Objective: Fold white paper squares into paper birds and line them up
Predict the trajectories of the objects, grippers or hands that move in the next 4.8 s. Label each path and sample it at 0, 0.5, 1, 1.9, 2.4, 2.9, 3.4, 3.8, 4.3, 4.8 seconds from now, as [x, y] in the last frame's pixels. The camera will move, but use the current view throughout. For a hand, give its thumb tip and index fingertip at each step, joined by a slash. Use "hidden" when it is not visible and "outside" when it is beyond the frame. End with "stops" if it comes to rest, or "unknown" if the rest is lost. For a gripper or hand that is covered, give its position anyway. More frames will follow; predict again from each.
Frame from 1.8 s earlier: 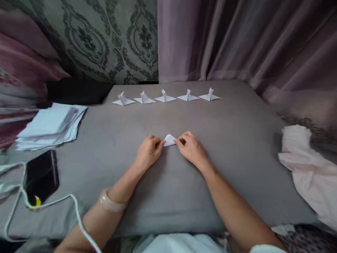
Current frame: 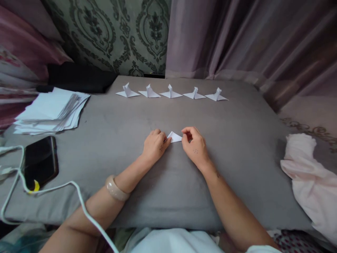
white paper square: [174, 137] [171, 136] [170, 137] [174, 138] [175, 137] [175, 130] [175, 130] [171, 133] [174, 143] [173, 142]
left hand: [171, 139]/[166, 142] [167, 140]/[165, 143] [161, 141]/[162, 141] [161, 142]/[163, 142] [168, 143]/[170, 142] [167, 136]/[169, 134] [171, 137]/[169, 130] [166, 137]/[163, 130] [170, 142]/[168, 137] [168, 141]/[167, 137]
right hand: [186, 135]/[182, 133] [174, 140]/[175, 136] [165, 142]/[173, 135] [188, 140]/[186, 136] [186, 139]/[179, 135] [182, 132]/[179, 129] [178, 135]/[178, 128] [176, 139]/[180, 125] [179, 136]/[175, 137] [178, 140]/[178, 135]

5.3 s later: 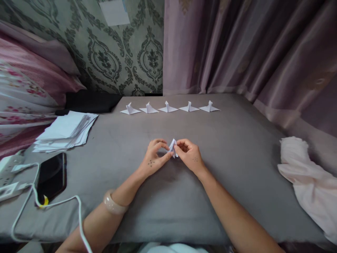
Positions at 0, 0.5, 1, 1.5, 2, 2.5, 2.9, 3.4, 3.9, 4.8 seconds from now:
white paper square: [173, 148] [171, 140] [167, 149] [171, 147] [166, 146] [163, 145] [164, 142] [165, 140] [166, 138] [166, 138]
left hand: [173, 153]/[169, 151] [166, 147]/[167, 148] [166, 147]/[153, 133] [162, 146]/[157, 142] [153, 145]/[150, 132] [150, 143]/[150, 132] [171, 162]/[170, 153] [168, 155]/[167, 155] [168, 148]/[165, 146] [168, 147]/[167, 149]
right hand: [175, 146]/[175, 146] [183, 144]/[181, 145] [178, 145]/[174, 145] [183, 139]/[182, 141] [180, 141]/[181, 134] [178, 151]/[172, 142] [178, 154]/[177, 137] [180, 153]/[178, 154] [179, 150]/[178, 152] [179, 150]/[179, 152]

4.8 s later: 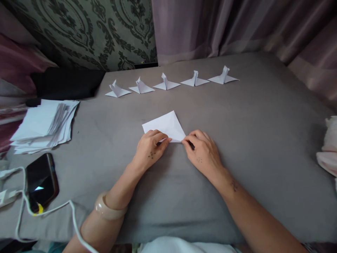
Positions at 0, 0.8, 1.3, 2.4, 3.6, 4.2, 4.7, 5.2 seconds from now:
left hand: [170, 139]/[169, 141] [171, 139]/[169, 140] [170, 138]/[171, 138] [169, 141]/[180, 141] [168, 138]/[165, 142] [159, 133]/[147, 143] [162, 137]/[148, 144] [150, 139]/[156, 138]
right hand: [185, 141]/[184, 143] [185, 141]/[185, 144] [186, 141]/[186, 143] [189, 141]/[189, 142] [176, 139]/[179, 138] [178, 140]/[179, 138] [172, 140]/[178, 138] [179, 140]/[178, 140]

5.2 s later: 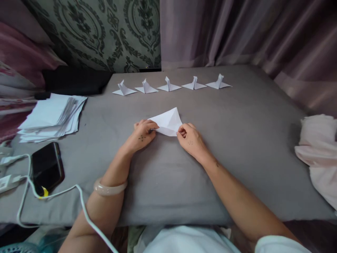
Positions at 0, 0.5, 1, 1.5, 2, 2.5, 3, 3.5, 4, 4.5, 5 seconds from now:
left hand: [154, 132]/[159, 131] [159, 126]/[156, 116] [163, 132]/[161, 129] [157, 134]/[154, 109] [156, 129]/[162, 127] [160, 135]/[163, 131] [164, 127]/[169, 127] [172, 132]/[172, 133] [165, 138]/[172, 136] [163, 136]/[172, 136] [158, 135]/[170, 136]
right hand: [180, 134]/[179, 134] [176, 133]/[179, 133] [173, 133]/[179, 133] [174, 133]/[178, 132] [174, 133]/[179, 132] [173, 132]/[178, 132] [174, 132]/[178, 132] [174, 133]/[177, 131] [177, 133]/[180, 132] [180, 135]/[174, 125] [173, 135]/[169, 136]

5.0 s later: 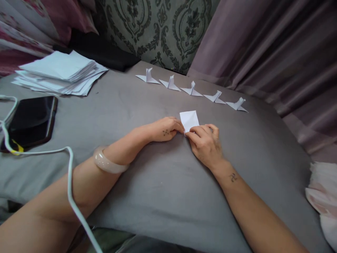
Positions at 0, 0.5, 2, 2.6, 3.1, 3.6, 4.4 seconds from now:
left hand: [174, 130]/[185, 136] [170, 132]/[186, 140] [194, 138]/[188, 137] [192, 139]/[185, 139] [194, 139]/[185, 139] [191, 136]/[188, 138] [185, 141]/[192, 139]
right hand: [190, 136]/[185, 135] [191, 138]/[184, 137] [204, 141]/[200, 138] [206, 140]/[199, 139] [207, 140]/[200, 141] [207, 139]/[200, 138] [206, 144]/[198, 144]

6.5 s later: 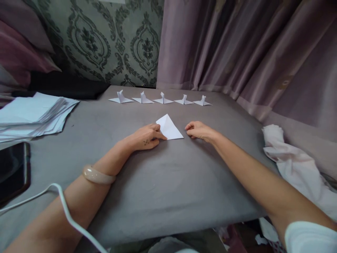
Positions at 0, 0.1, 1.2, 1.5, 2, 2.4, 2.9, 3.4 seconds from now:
left hand: [156, 139]/[168, 140] [157, 139]/[167, 140] [170, 141]/[164, 143] [168, 134]/[165, 136] stops
right hand: [185, 136]/[184, 131] [183, 132]/[183, 130] [182, 141]/[179, 142] [183, 140]/[180, 142] [183, 138]/[183, 141] [183, 138]/[183, 141] [184, 139]/[186, 140] [191, 132]/[190, 131]

